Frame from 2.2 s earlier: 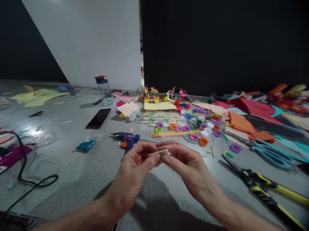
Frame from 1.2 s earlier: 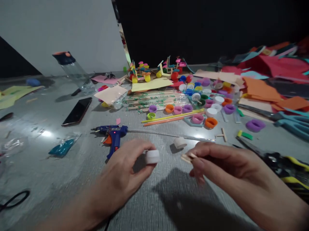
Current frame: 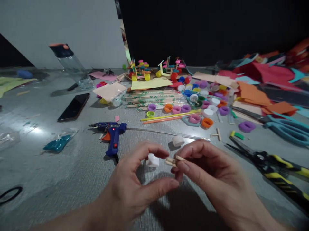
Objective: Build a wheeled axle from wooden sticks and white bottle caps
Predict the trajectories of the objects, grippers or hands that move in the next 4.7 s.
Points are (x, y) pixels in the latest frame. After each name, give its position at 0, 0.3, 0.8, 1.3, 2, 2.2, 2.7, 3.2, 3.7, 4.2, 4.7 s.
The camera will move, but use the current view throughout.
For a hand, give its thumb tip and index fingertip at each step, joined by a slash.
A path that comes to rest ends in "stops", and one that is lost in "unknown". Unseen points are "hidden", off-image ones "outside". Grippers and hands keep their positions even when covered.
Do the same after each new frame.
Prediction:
white bottle cap wheel: (153, 161) (153, 161) (153, 161) (153, 161) (151, 160) (152, 161) (158, 168) (159, 170) stops
pair of short wooden sticks: (172, 163) (176, 159) (175, 157) (178, 152) (172, 158) (171, 163) (176, 169) (175, 172) (174, 175) stops
single short wooden stick: (179, 158) (182, 154) (181, 153) (183, 148) (177, 154) (176, 159) (184, 167) (182, 171) (179, 175) (177, 174) (176, 168)
left hand: (174, 179)/(165, 157) (180, 180)/(171, 155) (160, 177)/(159, 146) (161, 166)/(159, 145) (154, 167)/(156, 154) (154, 165)/(158, 160) (157, 168)/(164, 163) (156, 168)/(164, 162) (157, 170)/(165, 165) (158, 172)/(167, 167) (161, 173)/(166, 167)
right hand: (175, 159)/(180, 161) (179, 158)/(183, 160) (177, 155)/(183, 158) (178, 151)/(184, 153) (173, 156)/(179, 158) (172, 161)/(177, 167) (178, 167)/(181, 174) (176, 170)/(180, 177) (175, 173)/(180, 181) (174, 173)/(178, 183) (173, 168)/(174, 176)

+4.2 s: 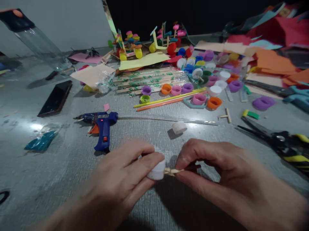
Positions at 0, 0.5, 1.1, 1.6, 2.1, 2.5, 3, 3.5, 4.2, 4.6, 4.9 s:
white bottle cap wheel: (156, 169) (155, 168) (157, 167) (156, 165) (155, 164) (154, 162) (151, 160) (151, 162) (147, 154) (140, 147) (133, 149)
pair of short wooden sticks: (173, 173) (172, 171) (171, 168) (169, 165) (169, 164) (171, 163) (167, 161) (171, 154) (170, 150) (172, 153) (167, 155)
single short wooden stick: (178, 171) (176, 163) (171, 165) (168, 161) (169, 160) (169, 158) (166, 158) (171, 152) (170, 149) (173, 150) (167, 152)
left hand: (154, 169)/(166, 161) (158, 170)/(164, 162) (160, 167)/(165, 161) (160, 167)/(162, 161) (160, 166)/(161, 160) (157, 165)/(161, 159) (153, 160)/(158, 156) (150, 163)/(159, 156) (141, 159)/(145, 145) (137, 149)/(141, 144) (136, 148)/(138, 135)
right hand: (175, 169)/(180, 182) (173, 163)/(174, 174) (174, 160)/(173, 174) (173, 163)/(172, 172) (173, 161)/(169, 166) (176, 154)/(170, 157) (171, 167)/(173, 168) (180, 156)/(183, 166) (181, 150)/(184, 159) (188, 138)/(182, 140) (178, 149)/(177, 157)

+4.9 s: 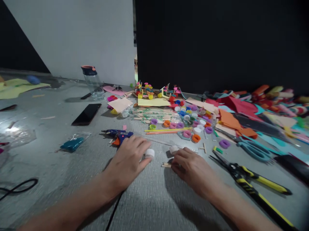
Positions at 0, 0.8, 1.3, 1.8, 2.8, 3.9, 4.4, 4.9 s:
pair of short wooden sticks: (168, 165) (166, 161) (169, 160) hidden hidden (134, 166) stops
single short wooden stick: (168, 164) (164, 160) (153, 152) (153, 156) (155, 152) (130, 133) (83, 110) (79, 107)
left hand: (150, 156)/(153, 148) (167, 164)/(168, 170) (156, 152)/(164, 151) (157, 155)/(156, 141) (160, 164)/(162, 140) (139, 148)/(132, 119) (105, 125)/(80, 91) (87, 118)/(77, 92)
right hand: (174, 163)/(174, 169) (167, 166)/(169, 170) (170, 165)/(173, 171) (167, 165)/(167, 157) (153, 172)/(158, 147) (149, 131)/(149, 133) (118, 136)/(124, 139) (128, 148)/(130, 161)

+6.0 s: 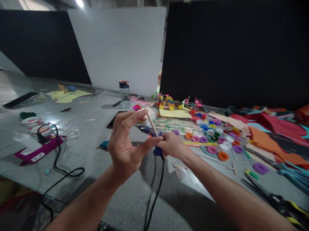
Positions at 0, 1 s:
blue hot glue gun: (154, 137) (200, 147)
single short wooden stick: (152, 125) (169, 136)
left hand: (163, 138)/(148, 111) (177, 148)/(168, 124)
right hand: (152, 139)/(156, 143) (193, 163)/(187, 162)

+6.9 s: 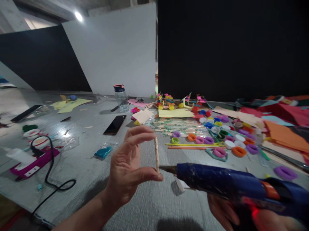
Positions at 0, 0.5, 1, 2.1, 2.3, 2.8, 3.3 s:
blue hot glue gun: hidden hidden (240, 179) (146, 147) stops
pair of short wooden sticks: hidden hidden (182, 178) (182, 178) (182, 178) (187, 176) (202, 171)
single short wooden stick: (157, 155) (156, 155) (155, 152) (140, 139) (164, 156) (183, 172) (184, 174)
left hand: (167, 179)/(154, 137) (167, 181)/(153, 136) (165, 174)/(150, 135) (152, 152)/(131, 126) (173, 172)/(161, 141) (186, 187)/(183, 159) (187, 190)/(181, 161)

